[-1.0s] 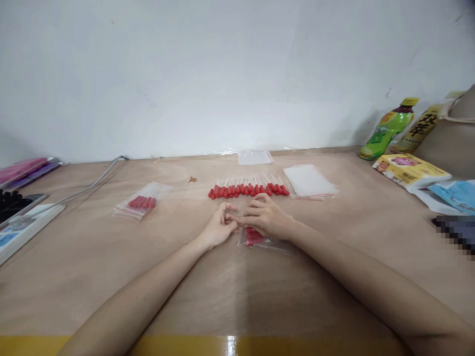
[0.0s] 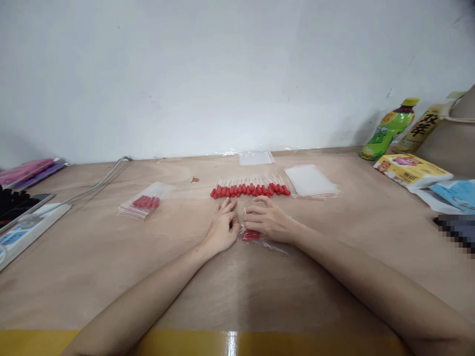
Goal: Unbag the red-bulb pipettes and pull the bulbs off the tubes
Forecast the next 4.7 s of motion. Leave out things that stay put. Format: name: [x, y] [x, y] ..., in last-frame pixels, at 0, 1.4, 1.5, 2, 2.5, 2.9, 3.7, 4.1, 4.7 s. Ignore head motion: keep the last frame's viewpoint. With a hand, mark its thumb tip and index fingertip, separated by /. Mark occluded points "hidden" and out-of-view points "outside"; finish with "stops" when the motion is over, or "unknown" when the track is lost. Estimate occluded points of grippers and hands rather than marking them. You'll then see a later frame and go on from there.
clear zip bag: [262, 235] [270, 229] [271, 229] [270, 228] [265, 227] stops
bunch of red-bulb pipettes: hidden hidden hidden [253, 228] [244, 214] [219, 171] [267, 187] [261, 187] hidden
left hand: [238, 226]/[240, 229] [255, 242]/[262, 225] [255, 241]/[260, 231] [252, 233]/[258, 225] [240, 216]/[238, 211] [215, 177]/[213, 171] [268, 192]/[267, 186] [261, 186]/[261, 186] [247, 217]/[249, 217]
right hand: [249, 223]/[249, 228] [277, 232]/[278, 220] stops

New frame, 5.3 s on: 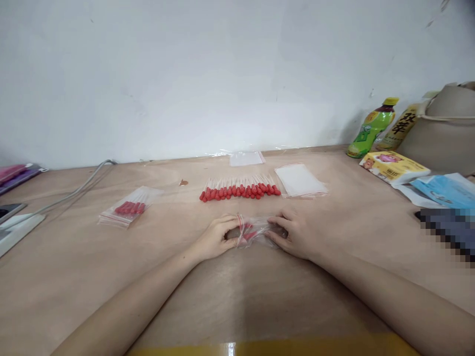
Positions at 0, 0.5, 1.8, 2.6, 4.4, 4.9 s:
clear zip bag: [259, 230] [259, 231] [256, 227] [255, 227] [295, 177] [289, 177]
bunch of red-bulb pipettes: [251, 232] [247, 229] [215, 171] [240, 188] hidden hidden
left hand: [246, 239]/[253, 223] [242, 231]/[250, 229] [211, 183]/[214, 174] [248, 194]/[248, 186] [226, 231]/[231, 208] [202, 212]/[202, 201]
right hand: [269, 232]/[268, 224] [270, 233]/[269, 223] [273, 236]/[265, 222] [271, 237]/[263, 223] [309, 171]/[312, 172] [288, 192]/[290, 190]

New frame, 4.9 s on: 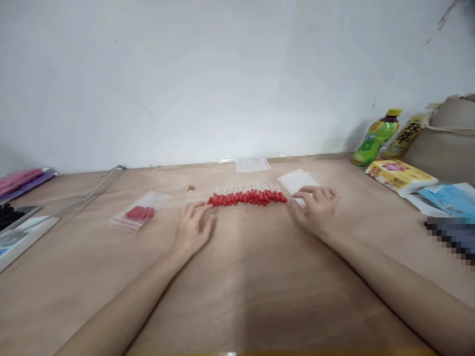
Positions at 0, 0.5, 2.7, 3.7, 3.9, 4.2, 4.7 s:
clear zip bag: [142, 210] [145, 208] [255, 235] [258, 232] [260, 232] stops
left hand: [210, 217]/[210, 206] [153, 212]/[147, 209] [245, 249]/[250, 228] [238, 227]/[235, 223] [242, 229]/[240, 221] [248, 232]/[244, 225] [246, 236]/[245, 229]
right hand: [295, 199]/[297, 196] [281, 214]/[279, 209] [319, 182]/[327, 185] [264, 235]/[260, 230] [257, 229]/[253, 229] [246, 233]/[240, 236] [243, 235]/[242, 239]

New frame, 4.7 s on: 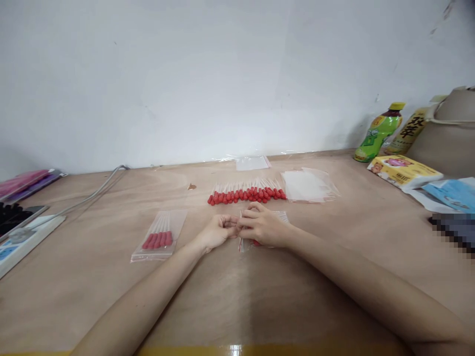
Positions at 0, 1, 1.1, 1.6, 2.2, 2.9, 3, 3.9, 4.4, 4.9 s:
bunch of red-bulb pipettes: hidden hidden hidden hidden hidden hidden hidden [255, 231] [247, 229] [247, 225]
left hand: [246, 233]/[245, 226] [243, 224]/[242, 236] [243, 223]/[240, 235] [239, 229]/[237, 235] [234, 228]/[234, 229] [247, 241]/[246, 213] [246, 237]/[246, 220] [250, 239]/[255, 232] [252, 231]/[254, 224] [254, 231]/[255, 215]
right hand: [242, 232]/[242, 236] [246, 226]/[241, 225] [246, 225]/[243, 225] [245, 230]/[247, 232] [263, 224]/[262, 221] [274, 231]/[269, 218] stops

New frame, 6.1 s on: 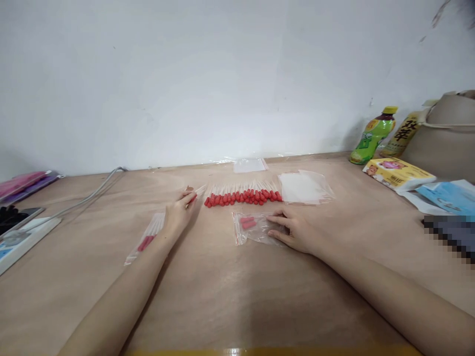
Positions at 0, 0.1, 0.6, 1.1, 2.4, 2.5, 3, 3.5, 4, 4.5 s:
bunch of red-bulb pipettes: [253, 222] [253, 222] [253, 222] [253, 222] [248, 229] [248, 230] [252, 238] [249, 228] [225, 210] [207, 198]
left hand: [196, 197]/[198, 194] [199, 199]/[201, 196] [208, 208]/[202, 195] [207, 208]/[200, 195] [243, 233]/[247, 231] [241, 233]/[246, 229] [248, 248]/[255, 238] [239, 229]/[248, 226] unknown

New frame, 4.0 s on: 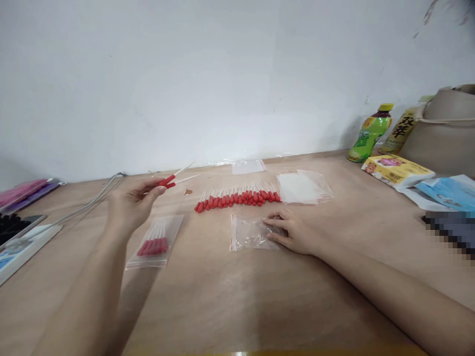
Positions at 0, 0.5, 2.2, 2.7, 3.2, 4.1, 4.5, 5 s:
clear zip bag: [255, 233] [255, 233] [283, 188] [300, 187] stops
clear zip bag: [156, 242] [156, 242] [156, 242] [156, 242] [157, 243] [251, 237] stops
bunch of red-bulb pipettes: [223, 214] [205, 201] hidden hidden hidden hidden hidden hidden
right hand: [270, 236]/[261, 222] [270, 236]/[261, 222] [303, 187]/[307, 188] [309, 188]/[311, 186] [276, 222]/[275, 223] [255, 244]/[249, 229] [246, 245]/[243, 221] [245, 249]/[243, 216]

